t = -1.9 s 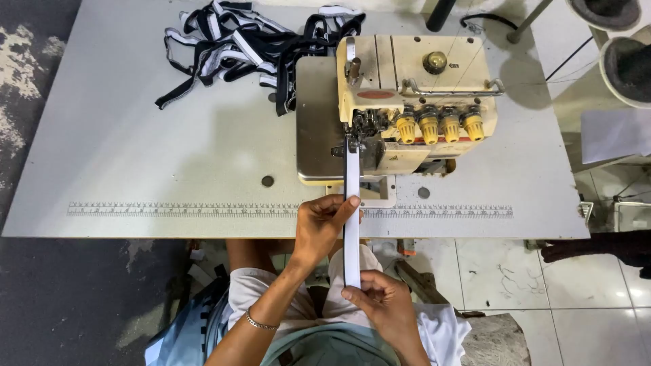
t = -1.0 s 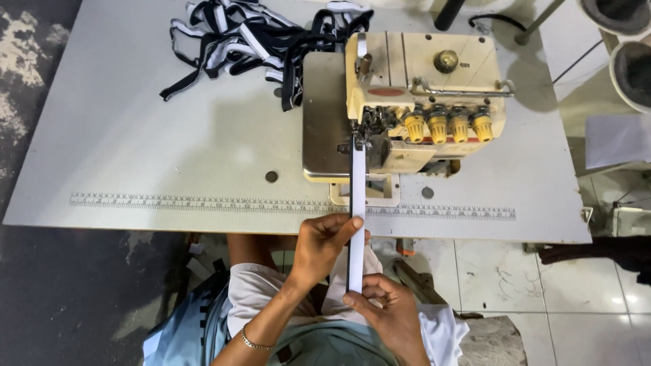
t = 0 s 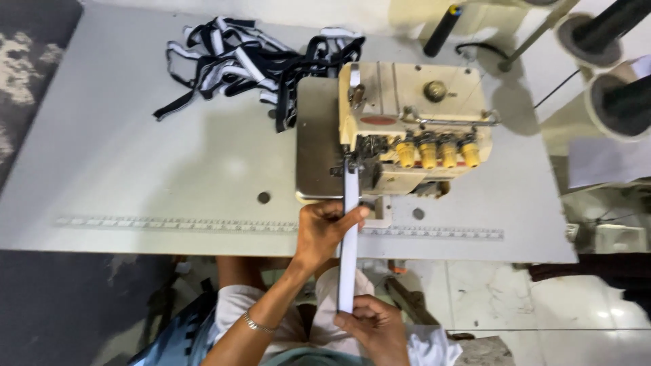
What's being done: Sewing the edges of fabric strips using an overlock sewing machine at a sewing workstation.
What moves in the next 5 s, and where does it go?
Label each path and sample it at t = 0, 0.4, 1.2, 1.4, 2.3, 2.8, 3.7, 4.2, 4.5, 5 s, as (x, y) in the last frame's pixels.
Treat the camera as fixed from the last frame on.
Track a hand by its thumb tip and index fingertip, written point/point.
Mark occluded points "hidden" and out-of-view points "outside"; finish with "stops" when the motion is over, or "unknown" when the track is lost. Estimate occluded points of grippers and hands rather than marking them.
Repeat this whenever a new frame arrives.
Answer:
black and white fabric strip: (349, 239) (349, 211) (348, 180) (348, 178) (315, 90) (327, 121) (342, 255) (305, 214) (303, 212) (292, 208)
left hand: (367, 210)/(361, 223) (368, 212)/(355, 229) (309, 216)/(322, 220) (312, 219)/(321, 221) (258, 182)/(280, 193) (324, 95)/(320, 91) (344, 278)/(333, 259) (205, 208)/(200, 204) (157, 207)/(164, 202) (161, 172)/(151, 180)
right hand: (335, 317)/(341, 306) (333, 277)/(339, 272) (339, 201)/(358, 194) (340, 199)/(359, 192) (330, 211)/(339, 224) (333, 209)/(340, 227) (365, 204)/(361, 206) (444, 203)/(432, 206) (448, 213)/(437, 238) (424, 211)/(420, 227)

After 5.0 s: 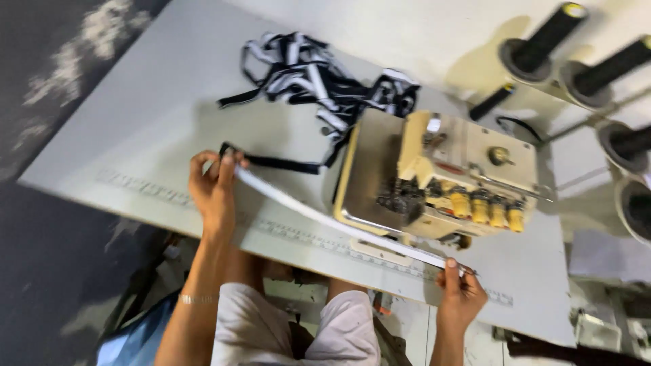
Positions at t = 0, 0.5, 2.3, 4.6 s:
black and white fabric strip: (336, 224) (325, 224) (317, 251) hidden
left hand: (228, 158)/(215, 162) (251, 167)/(258, 160) (291, 218)/(275, 188) unknown
right hand: (451, 260)/(443, 274) (429, 257)/(429, 273) unknown

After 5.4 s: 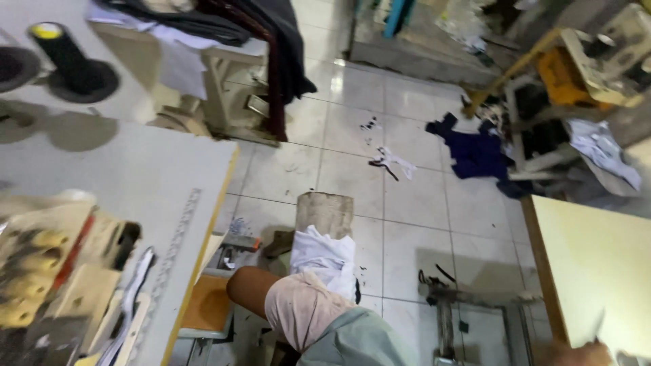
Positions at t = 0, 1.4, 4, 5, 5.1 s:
black and white fabric strip: (127, 310) outside outside outside outside
black-handled scissors: (596, 330) hidden (227, 290) outside outside
right hand: (526, 271)/(529, 275) (292, 293)/(278, 294) (241, 279)/(248, 300) outside outside

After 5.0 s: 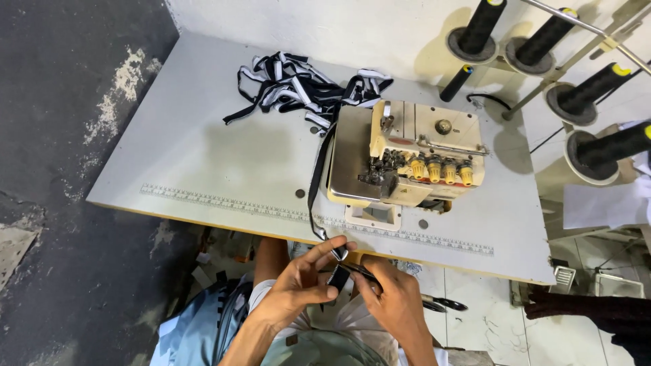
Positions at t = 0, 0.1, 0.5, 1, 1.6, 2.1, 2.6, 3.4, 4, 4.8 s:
black and white fabric strip: (334, 262) (338, 264) (347, 259) (330, 258) (332, 280) (349, 277) (314, 272) (320, 264) (328, 237) (317, 271)
black-handled scissors: (392, 287) (393, 286) (399, 287) (399, 291) hidden hidden hidden (353, 265) (379, 272) (362, 299)
left hand: (340, 289)/(347, 240) (344, 291)/(352, 241) (350, 285)/(358, 235) (347, 267)/(357, 257) (321, 319)/(337, 321) (222, 272)/(227, 279) (322, 247)/(320, 246) (324, 260)/(326, 285) (340, 264)/(353, 228) (309, 268)/(306, 259)
right hand: (358, 277)/(361, 263) (359, 277)/(362, 261) (364, 274)/(366, 261) (364, 269)/(369, 262) (323, 273)/(312, 280) (353, 306)/(336, 313) (334, 359)/(321, 335) (338, 264)/(347, 256) (350, 259)/(357, 256) (336, 272)/(337, 283)

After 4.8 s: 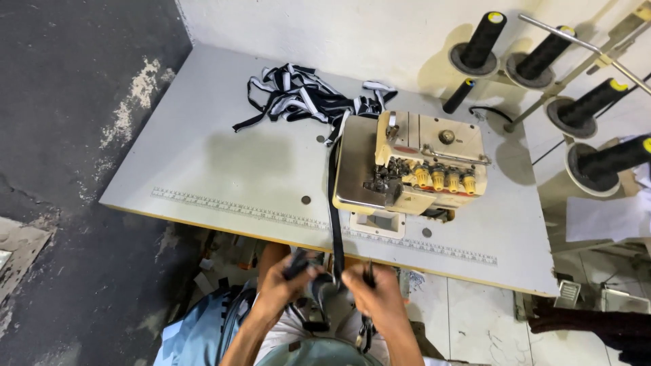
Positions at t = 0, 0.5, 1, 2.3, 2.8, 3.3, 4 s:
black and white fabric strip: (323, 277) (305, 245) (317, 214) (328, 264) (329, 271) (340, 275) (346, 280)
black-handled scissors: (367, 305) hidden hidden (394, 298) (393, 301) (375, 327) (369, 326)
left hand: (316, 274)/(312, 265) (312, 221)/(291, 200) (327, 184)/(329, 174) (336, 292)/(348, 240) (340, 296)/(351, 242) (356, 301)/(366, 241) (360, 302)/(366, 251)

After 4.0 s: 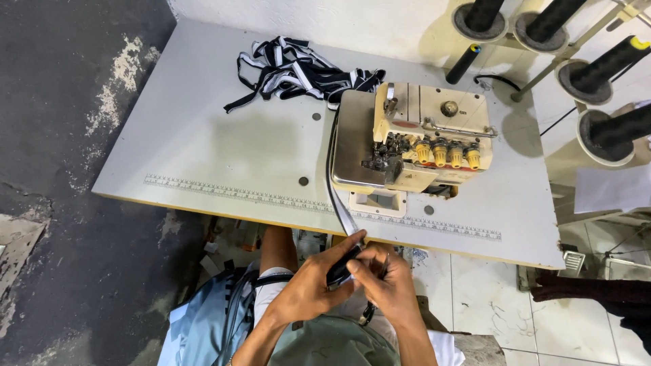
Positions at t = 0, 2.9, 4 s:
black and white fabric strip: (344, 260) (278, 196) (328, 255)
black-handled scissors: (368, 305) (423, 330) (396, 277)
left hand: (359, 283)/(364, 231) (294, 200)/(300, 194) (338, 272)/(351, 231)
right hand: (349, 263)/(356, 273) (438, 316)/(426, 318) (356, 258)/(363, 250)

